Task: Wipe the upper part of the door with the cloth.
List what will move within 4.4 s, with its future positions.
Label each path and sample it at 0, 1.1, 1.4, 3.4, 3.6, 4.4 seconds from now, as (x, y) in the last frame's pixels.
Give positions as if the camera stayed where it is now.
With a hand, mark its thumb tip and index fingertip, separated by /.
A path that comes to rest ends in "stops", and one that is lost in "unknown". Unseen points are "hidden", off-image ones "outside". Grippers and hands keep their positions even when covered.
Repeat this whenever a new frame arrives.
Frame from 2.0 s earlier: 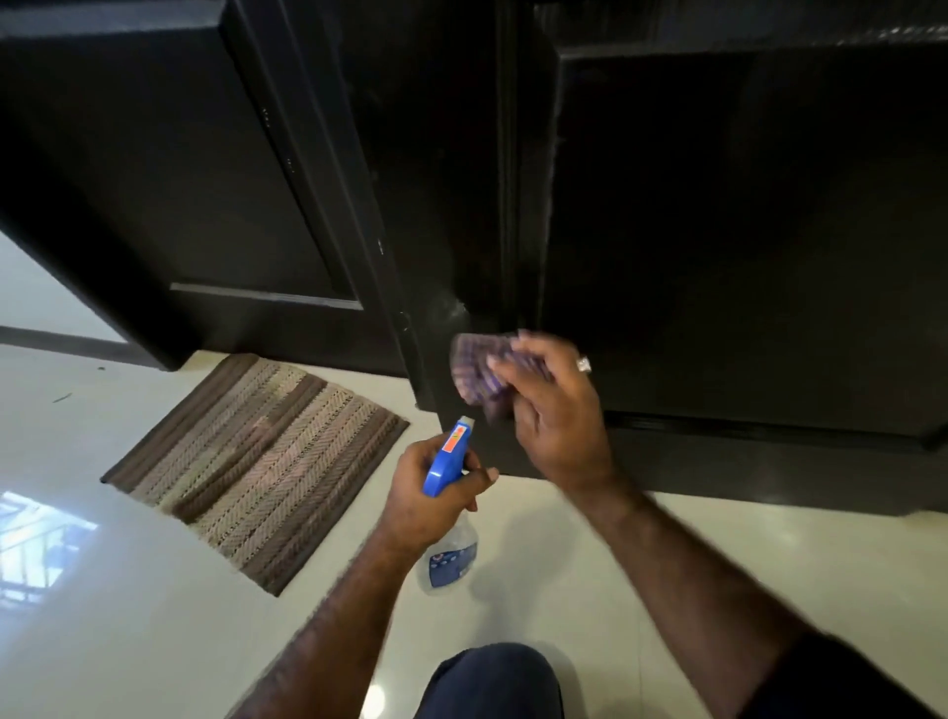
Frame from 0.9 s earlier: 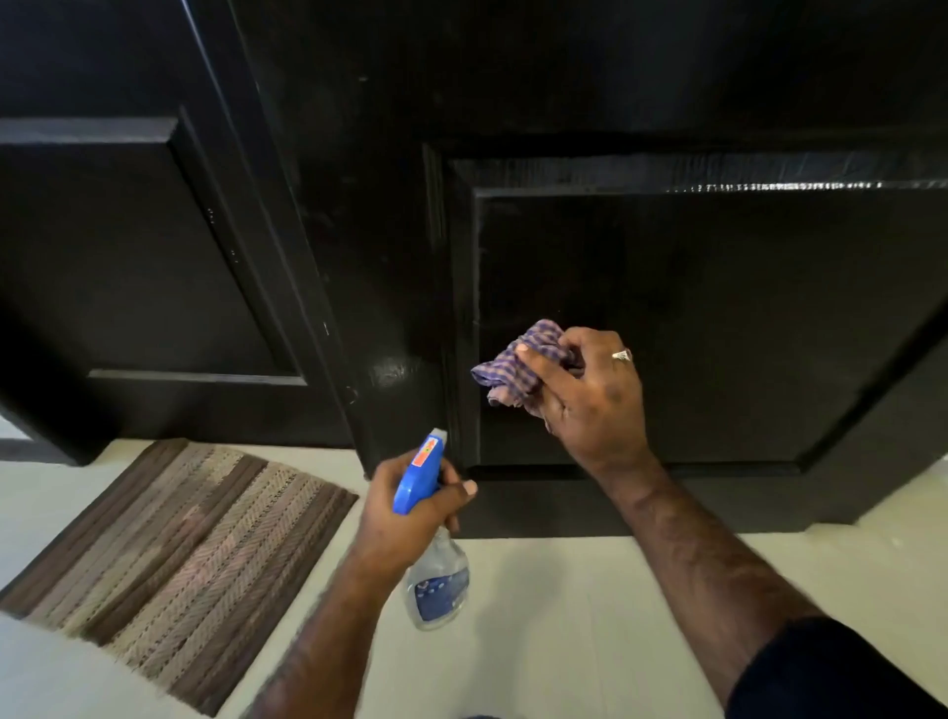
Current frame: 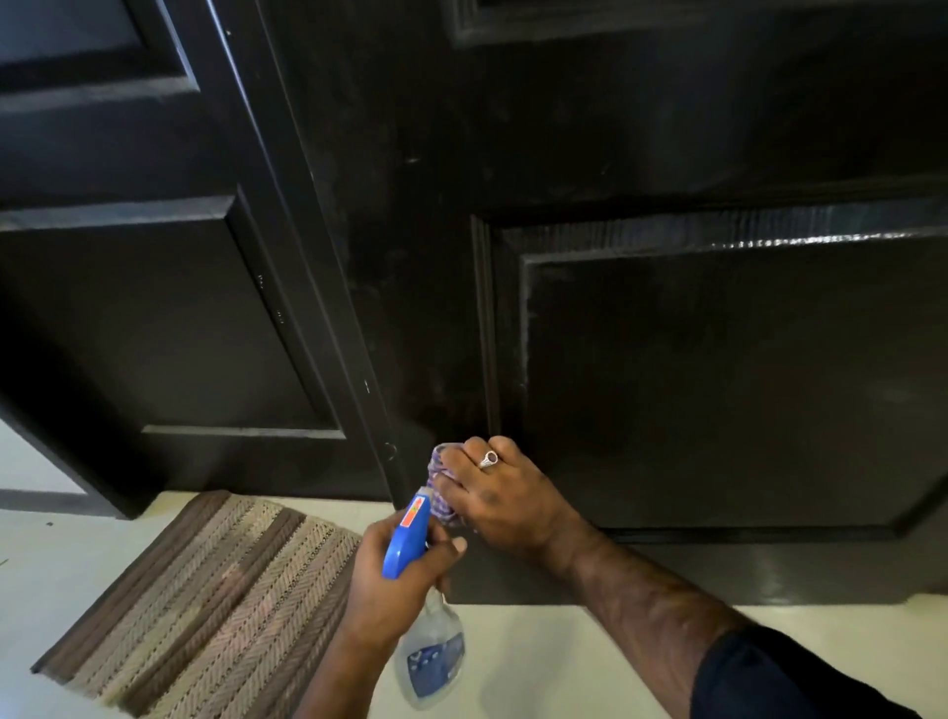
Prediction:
clear spray bottle with blue trigger head: (424, 615) (384, 570) (371, 530) hidden hidden outside
purple checkered cloth: (446, 477) (475, 336) (347, 264) hidden hidden outside
dark paneled door with silver knob: (652, 193) (732, 84) (737, 87) outside outside outside
left hand: (458, 548)/(440, 554) (415, 473)/(395, 483) (396, 441)/(375, 449) unknown
right hand: (449, 495)/(439, 469) (502, 355)/(475, 309) (390, 305)/(345, 266) unknown

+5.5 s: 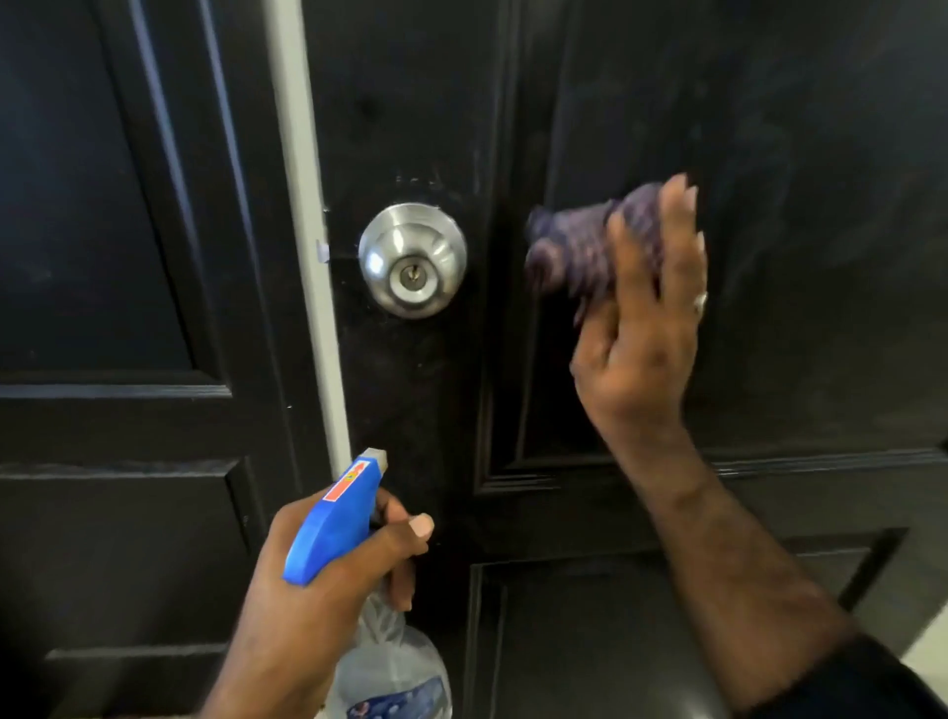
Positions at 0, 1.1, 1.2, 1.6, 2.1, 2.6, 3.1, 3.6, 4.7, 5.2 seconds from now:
clear spray bottle with blue trigger head: (373, 615) (739, 621) (805, 639) outside hidden hidden outside outside outside outside
purple checkered cloth: (595, 246) (762, 433) (883, 465) outside outside outside outside outside outside outside
dark paneled door with silver knob: (726, 193) (682, 229) stops
left hand: (446, 534)/(404, 548) (787, 524)/(774, 537) (862, 543)/(847, 551) outside unknown
right hand: (613, 278)/(624, 223) (790, 475)/(782, 430) (904, 506)/(899, 472) outside outside outside/(881, 69) outside (797, 68)/outside outside outside

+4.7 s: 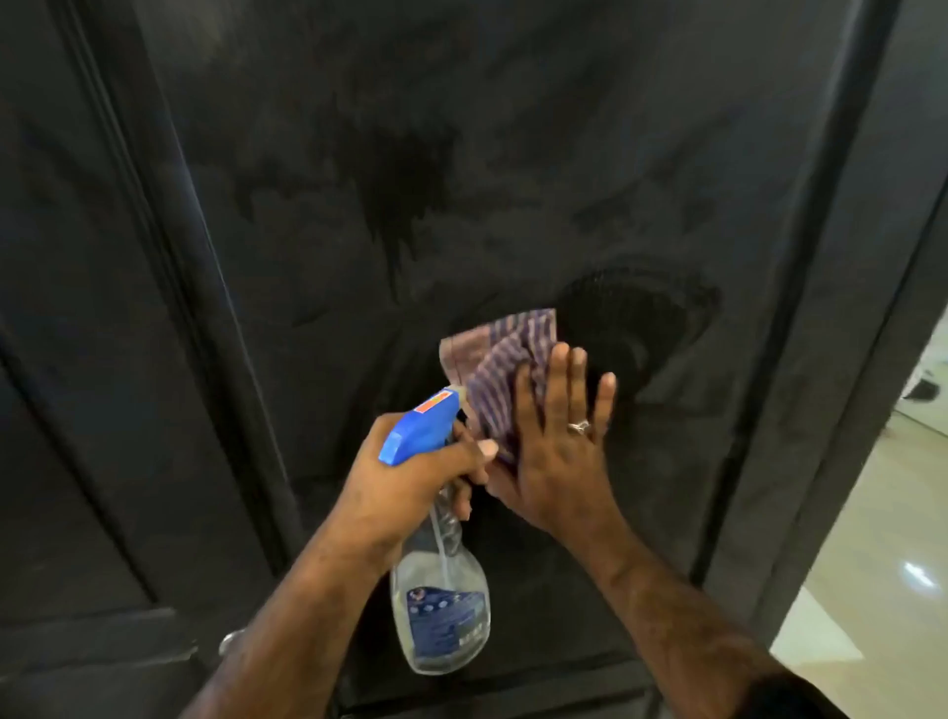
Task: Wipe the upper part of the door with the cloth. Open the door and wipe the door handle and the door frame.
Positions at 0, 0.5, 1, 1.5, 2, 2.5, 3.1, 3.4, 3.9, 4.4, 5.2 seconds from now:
clear spray bottle with blue trigger head: (436, 543) (431, 471) (210, 579) outside outside outside outside outside outside outside outside
purple checkered cloth: (498, 371) (541, 323) (349, 397) (142, 350) (157, 469) (308, 677) outside outside outside outside outside
dark paneled door with silver knob: (518, 297) (518, 297) (484, 316) (300, 396) (221, 466) (304, 550) stops
left hand: (494, 448)/(466, 471) (484, 380)/(460, 395) (269, 468)/(253, 494) (39, 535)/(33, 557) (32, 620)/(18, 637) outside outside outside outside outside outside
right hand: (477, 440)/(533, 362) (520, 390)/(567, 304) (359, 460)/(347, 385) (139, 463)/(125, 391) (171, 539)/(104, 484) (306, 683)/(297, 651) outside outside outside outside outside/(354, 710)

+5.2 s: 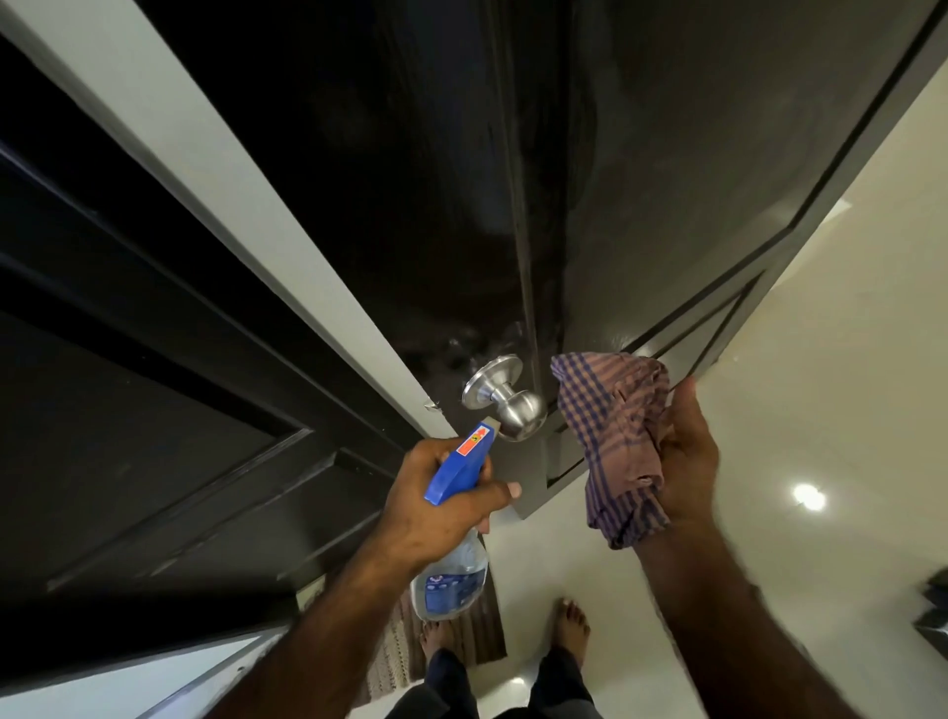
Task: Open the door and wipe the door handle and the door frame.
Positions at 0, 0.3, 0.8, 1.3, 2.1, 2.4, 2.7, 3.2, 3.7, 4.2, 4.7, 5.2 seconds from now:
clear spray bottle with blue trigger head: (452, 543) (443, 537) (434, 529) (406, 526) (378, 515) (353, 522) (362, 520) (349, 522) (343, 526) (330, 528) (338, 528) (326, 521)
purple checkered cloth: (616, 439) (596, 436) (534, 389) (515, 420) (519, 384) (493, 383) (506, 412) (493, 385) (490, 404) (497, 383) (515, 429) (486, 396)
dark paneled door with silver knob: (637, 193) (637, 193) (637, 193) (624, 187) (595, 199) (549, 206) (568, 198) (537, 202) (515, 200) (486, 207) (507, 191) (490, 201)
left hand: (510, 479)/(479, 497) (498, 477)/(471, 490) (471, 464)/(456, 475) (441, 460)/(427, 476) (420, 459)/(405, 369) (405, 463)/(398, 375) (405, 463)/(406, 408) (403, 461)/(395, 467) (401, 463)/(387, 473) (396, 464)/(386, 465) (400, 463)/(403, 451) (389, 458)/(372, 475)
right hand: (684, 385)/(623, 376) (658, 377)/(604, 370) (560, 365)/(528, 355) (545, 367)/(516, 371) (566, 329)/(535, 331) (466, 408)/(486, 385) (540, 353)/(521, 362) (479, 393)/(499, 394) (504, 366)/(509, 362) (475, 411)/(492, 379) (535, 352)/(526, 362) (497, 436)/(479, 410)

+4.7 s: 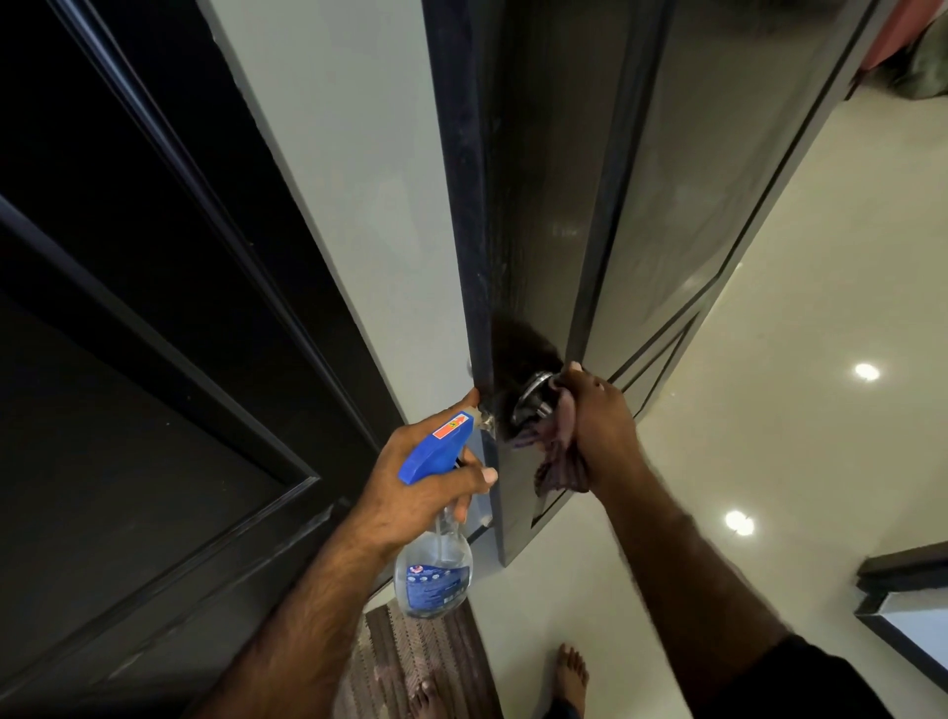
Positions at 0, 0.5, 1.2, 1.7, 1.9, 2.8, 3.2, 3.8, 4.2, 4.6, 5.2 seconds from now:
clear spray bottle with blue trigger head: (434, 534) (429, 524) (430, 524) (425, 514) (424, 513) (419, 522) (417, 520) (427, 515) (427, 519) (423, 516) (426, 507)
purple checkered cloth: (558, 439) (527, 413) (565, 456) (554, 409) (559, 457) (540, 398) (558, 438) (565, 411) (518, 427) (542, 428) (555, 453)
dark paneled door with silver knob: (637, 222) (636, 228) (640, 222) (630, 220) (629, 219) (612, 229) (618, 230) (635, 221) (631, 232) (620, 231) (633, 211)
left hand: (486, 466)/(486, 455) (483, 459)/(464, 479) (484, 456)/(463, 474) (479, 449)/(463, 469) (477, 448)/(461, 468) (479, 458)/(462, 471) (477, 455)/(460, 469) stops
right hand: (574, 368)/(559, 380) (540, 448)/(523, 426) (576, 393)/(548, 408) (546, 404)/(542, 391) (572, 399)/(541, 417) (535, 412)/(543, 392) (578, 373)/(556, 384) (565, 393)/(563, 372) (535, 461)/(519, 438) (570, 378)/(555, 384) (572, 384)/(527, 408)

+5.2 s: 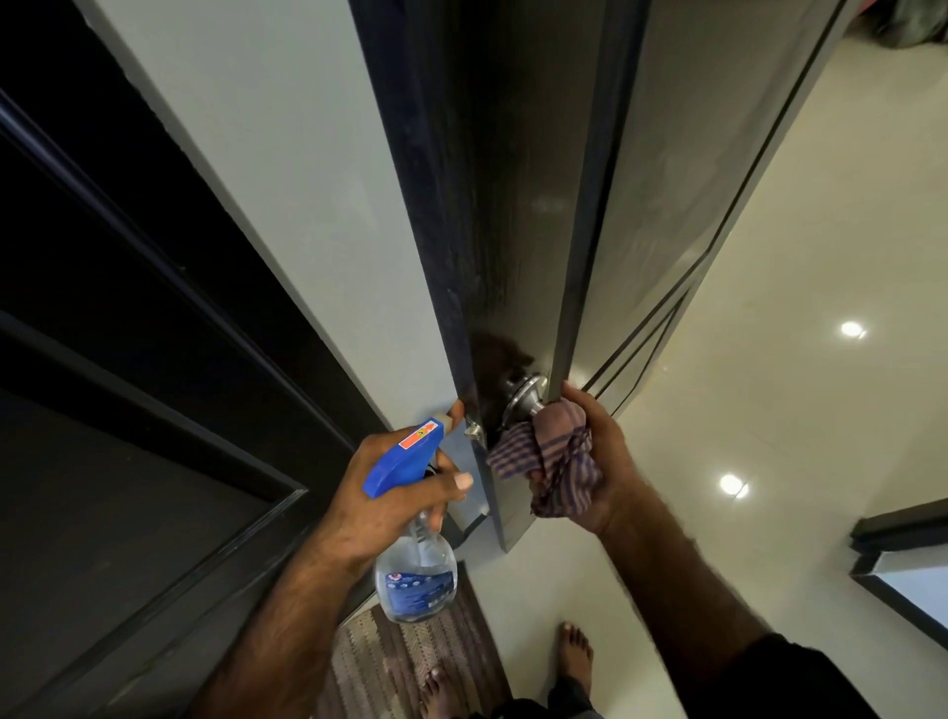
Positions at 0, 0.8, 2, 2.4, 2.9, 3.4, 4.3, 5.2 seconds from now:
clear spray bottle with blue trigger head: (413, 537) (412, 533) (418, 539) (420, 536) (456, 563) (475, 570) (457, 567) (463, 568)
purple checkered cloth: (550, 458) (554, 453) (547, 428) (542, 437) (547, 436) (525, 401) (560, 421) (522, 419)
dark paneled door with silver knob: (622, 200) (618, 202) (619, 212) (634, 179) (651, 175) (676, 160) (651, 170) (651, 173)
left hand: (463, 473)/(448, 484) (462, 470)/(445, 479) (466, 472)/(450, 484) (468, 466)/(450, 482) (498, 482)/(475, 491) (518, 478)/(488, 496) (506, 474)/(483, 494) (514, 476)/(485, 486)
right hand: (564, 385)/(518, 411) (576, 435)/(561, 435) (569, 446)/(527, 400) (564, 461)/(505, 426) (573, 427)/(536, 431) (521, 469)/(508, 406) (556, 418)/(533, 437) (535, 465)/(529, 401)

